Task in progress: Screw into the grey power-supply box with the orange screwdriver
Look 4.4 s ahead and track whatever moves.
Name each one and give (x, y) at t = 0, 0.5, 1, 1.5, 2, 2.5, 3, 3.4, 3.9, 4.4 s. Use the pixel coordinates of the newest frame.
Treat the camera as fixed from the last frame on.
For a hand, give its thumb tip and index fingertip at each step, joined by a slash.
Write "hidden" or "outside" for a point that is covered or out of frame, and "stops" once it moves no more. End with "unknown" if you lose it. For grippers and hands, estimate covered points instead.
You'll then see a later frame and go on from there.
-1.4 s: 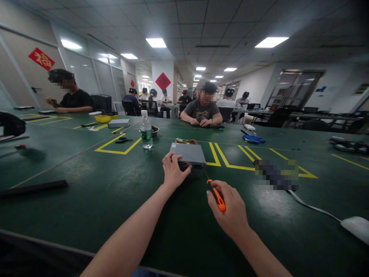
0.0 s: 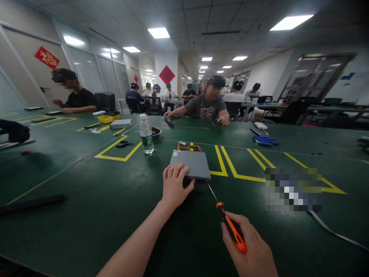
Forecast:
orange and black screwdriver: (225, 216) (225, 210) (222, 213) (224, 215) (221, 215) (220, 218) (220, 217) (220, 217) (222, 219) (214, 221)
left hand: (192, 180)/(190, 169) (191, 180)/(189, 168) (191, 180)/(189, 168) (191, 180)/(189, 168) (191, 181)/(188, 169) (191, 180)/(188, 169) (191, 181)/(188, 168) (179, 170)/(165, 159) (178, 171)/(172, 162) (178, 171)/(173, 163)
right hand: (223, 227)/(224, 215) (234, 216)/(236, 208) (223, 224)/(220, 212) (222, 221)/(223, 214) (218, 225)/(221, 215) (217, 228)/(217, 214) (219, 227)/(220, 215) (216, 225)/(219, 214) (221, 228)/(222, 215) (214, 230)/(214, 217)

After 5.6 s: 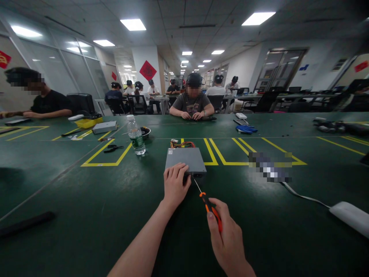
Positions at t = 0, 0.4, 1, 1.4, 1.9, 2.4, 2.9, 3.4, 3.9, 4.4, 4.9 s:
right hand: (208, 213)/(208, 201) (206, 215)/(203, 208) (207, 216)/(201, 207) (211, 215)/(212, 203) (203, 214)/(208, 199) (206, 216)/(204, 207) (207, 217)/(206, 209) (207, 215)/(209, 204) (212, 214)/(211, 202) (215, 212)/(214, 201) (209, 211)/(210, 200)

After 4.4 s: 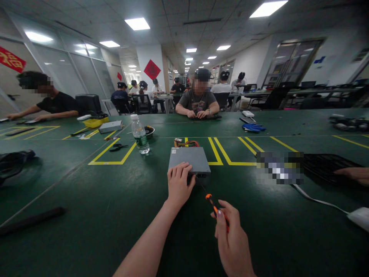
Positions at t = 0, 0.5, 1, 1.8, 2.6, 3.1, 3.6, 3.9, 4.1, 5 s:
orange and black screwdriver: (213, 203) (212, 204) (212, 204) (212, 204) (213, 204) (212, 205) (213, 206) (211, 205) (212, 205) (220, 207)
right hand: (219, 214)/(218, 202) (213, 212)/(214, 201) (211, 213)/(216, 202) (214, 213)/(214, 202) (211, 212)/(214, 201) (211, 214)/(210, 201) (214, 213)/(216, 200) (212, 213)/(213, 200) (212, 214)/(211, 200) (221, 214)/(220, 206)

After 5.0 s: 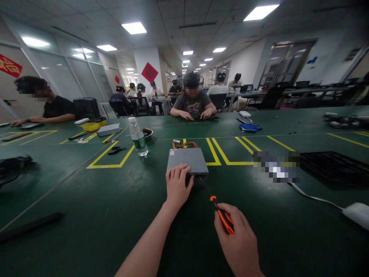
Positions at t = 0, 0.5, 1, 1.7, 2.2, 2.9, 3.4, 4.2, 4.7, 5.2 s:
right hand: (219, 213)/(217, 206) (224, 214)/(224, 207) (222, 216)/(220, 205) (219, 215)/(225, 207) (221, 214)/(224, 210) (221, 215)/(224, 209) (221, 215)/(223, 208) (218, 215)/(221, 205) (220, 217)/(216, 208) (224, 211)/(223, 202)

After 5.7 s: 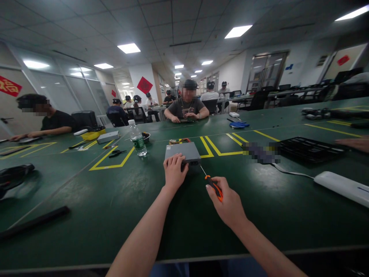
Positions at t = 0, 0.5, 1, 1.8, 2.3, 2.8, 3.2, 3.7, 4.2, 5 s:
orange and black screwdriver: (212, 183) (210, 183) (210, 182) (207, 187) (208, 186) (202, 186) stops
right hand: (209, 187)/(211, 182) (206, 188)/(209, 178) (207, 187)/(209, 179) (207, 192)/(203, 185) (205, 192)/(205, 185) (200, 192)/(199, 185) (200, 191)/(199, 184) (197, 191)/(198, 184) stops

